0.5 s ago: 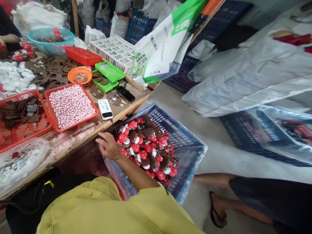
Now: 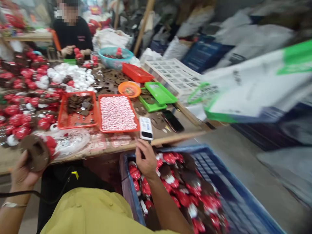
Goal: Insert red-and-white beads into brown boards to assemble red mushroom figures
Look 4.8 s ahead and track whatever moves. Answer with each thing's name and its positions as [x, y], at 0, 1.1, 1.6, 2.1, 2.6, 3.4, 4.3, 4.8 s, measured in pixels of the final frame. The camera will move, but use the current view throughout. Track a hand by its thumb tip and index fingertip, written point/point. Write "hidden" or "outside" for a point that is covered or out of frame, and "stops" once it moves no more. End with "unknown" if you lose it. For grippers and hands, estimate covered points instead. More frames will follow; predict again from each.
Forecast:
red mushroom figure with brown slotted base: [34, 153] [55, 154] [68, 144] [63, 146] [54, 150] [48, 155] [50, 155] [47, 152]
bunch of red-and-white beads: hidden [114, 112] [71, 132] [58, 141] [59, 144] [53, 150] [52, 148] [50, 146]
left hand: [30, 147]/[38, 140] [45, 150]/[52, 146] [57, 141]/[63, 139] [52, 142]/[58, 140] [41, 147]/[49, 144] [38, 153]/[45, 148] [42, 150]/[48, 148] [34, 151]/[43, 147]
right hand: [137, 148]/[134, 143] [111, 108]/[112, 108] [71, 129]/[70, 126] [64, 137]/[61, 131] [75, 126]/[75, 124] [111, 116]/[109, 116] [39, 143]/[35, 146] [57, 145]/[61, 137]

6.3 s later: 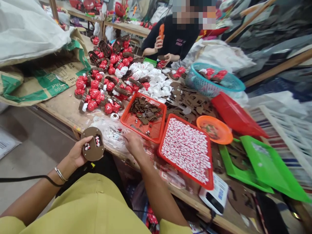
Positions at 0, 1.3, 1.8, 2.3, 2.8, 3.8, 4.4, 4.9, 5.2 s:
red mushroom figure with brown slotted base: [93, 144] [96, 142] [97, 141] [96, 143] [96, 142] [96, 139] [98, 142] [98, 146] [99, 147]
small brown cover plate: hidden hidden hidden hidden hidden [144, 123] [110, 138] [103, 145] [103, 145]
bunch of red-and-white beads: [97, 141] [100, 134] [101, 137] [100, 138] [100, 138] [101, 136] [103, 139] hidden hidden
bunch of red-and-white beads: [87, 146] [94, 147] [94, 146] [93, 147] [92, 146] [91, 142] [92, 142] [93, 146] [93, 146]
left hand: [93, 138]/[97, 136] [95, 138]/[95, 135] [95, 136]/[96, 134] [94, 137]/[96, 136] [94, 136]/[96, 133] [93, 135]/[97, 132] [91, 131]/[100, 134] [94, 136]/[101, 136] [94, 136]/[101, 136]
right hand: [124, 138]/[121, 138] [101, 137]/[99, 139] [107, 135]/[103, 132] [102, 142]/[99, 137] [107, 136]/[103, 134] [147, 126]/[145, 122] [111, 136]/[113, 131] [104, 142]/[103, 139] [104, 142]/[104, 139]

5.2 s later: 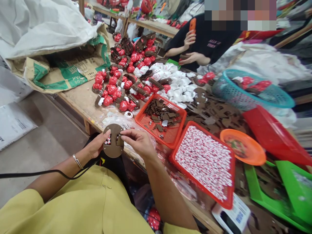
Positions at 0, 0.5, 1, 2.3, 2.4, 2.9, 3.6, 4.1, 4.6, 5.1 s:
small brown cover plate: hidden hidden hidden hidden hidden hidden [155, 128] [150, 124] [114, 141] [114, 142]
left hand: [110, 130]/[116, 132] [110, 128]/[117, 131] [113, 128]/[118, 130] [117, 135]/[118, 130] [118, 136]/[118, 129] [110, 124]/[119, 129] [110, 125]/[118, 128] [111, 124]/[120, 130] [114, 129]/[121, 133] [114, 129]/[122, 136]
right hand: [121, 137]/[120, 134] [120, 137]/[119, 130] [141, 136]/[137, 123] [120, 143]/[123, 133] [121, 142]/[123, 133] [123, 136]/[122, 130] [160, 130]/[158, 126] [154, 124]/[150, 119] [117, 139]/[115, 139] [116, 139]/[112, 137]

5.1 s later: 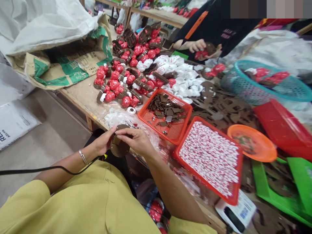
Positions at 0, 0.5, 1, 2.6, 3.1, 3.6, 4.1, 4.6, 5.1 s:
red mushroom figure with brown slotted base: [120, 141] [120, 142] [119, 135] hidden outside hidden hidden hidden hidden
red mushroom figure with brown slotted base: hidden hidden hidden hidden hidden [159, 148] [145, 138] [129, 149] [125, 140]
left hand: [116, 125]/[125, 132] [118, 126]/[125, 132] [114, 121]/[125, 125] unknown
right hand: [119, 135]/[114, 134] [120, 136]/[115, 135] [113, 145]/[110, 131] unknown

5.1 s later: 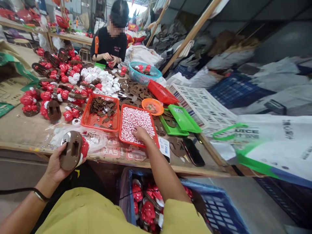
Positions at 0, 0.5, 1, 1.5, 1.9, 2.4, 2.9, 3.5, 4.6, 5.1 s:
red mushroom figure with brown slotted base: [73, 150] [74, 150] [81, 144] [76, 145] [76, 143] [65, 145] [50, 151] [62, 149] [67, 145] [74, 143]
bunch of red-and-white beads: hidden [145, 126] [95, 133] [78, 140] [78, 140] [70, 141] [56, 147] [67, 147] [72, 141] [79, 141]
left hand: [68, 146]/[72, 140] [71, 146]/[75, 140] [77, 138]/[77, 137] [73, 138]/[74, 136] [72, 137]/[75, 136] [59, 140]/[65, 140] [42, 144]/[51, 141] [53, 142]/[61, 140] [61, 139]/[68, 138] [69, 137]/[74, 135]
right hand: [133, 131]/[134, 129] [143, 120]/[143, 120] [97, 126]/[95, 127] [84, 132]/[79, 132] [83, 134]/[78, 132] [94, 123]/[93, 120] [88, 134]/[86, 135] [65, 143]/[63, 143] [134, 122]/[132, 121] [87, 124]/[87, 123]

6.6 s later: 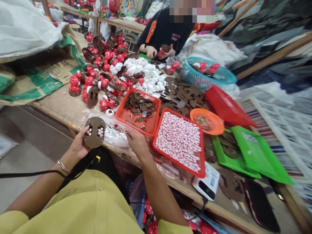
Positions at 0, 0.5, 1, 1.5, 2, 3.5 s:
left hand: [90, 127]/[94, 125] [86, 125]/[92, 126] [91, 125]/[98, 126] [90, 124]/[97, 125] [94, 128]/[97, 128] [92, 123]/[101, 123]
right hand: [130, 133]/[127, 132] [125, 130]/[124, 132] [99, 129]/[97, 123] [100, 129]/[97, 128] [95, 134]/[93, 135] [141, 118]/[140, 116]

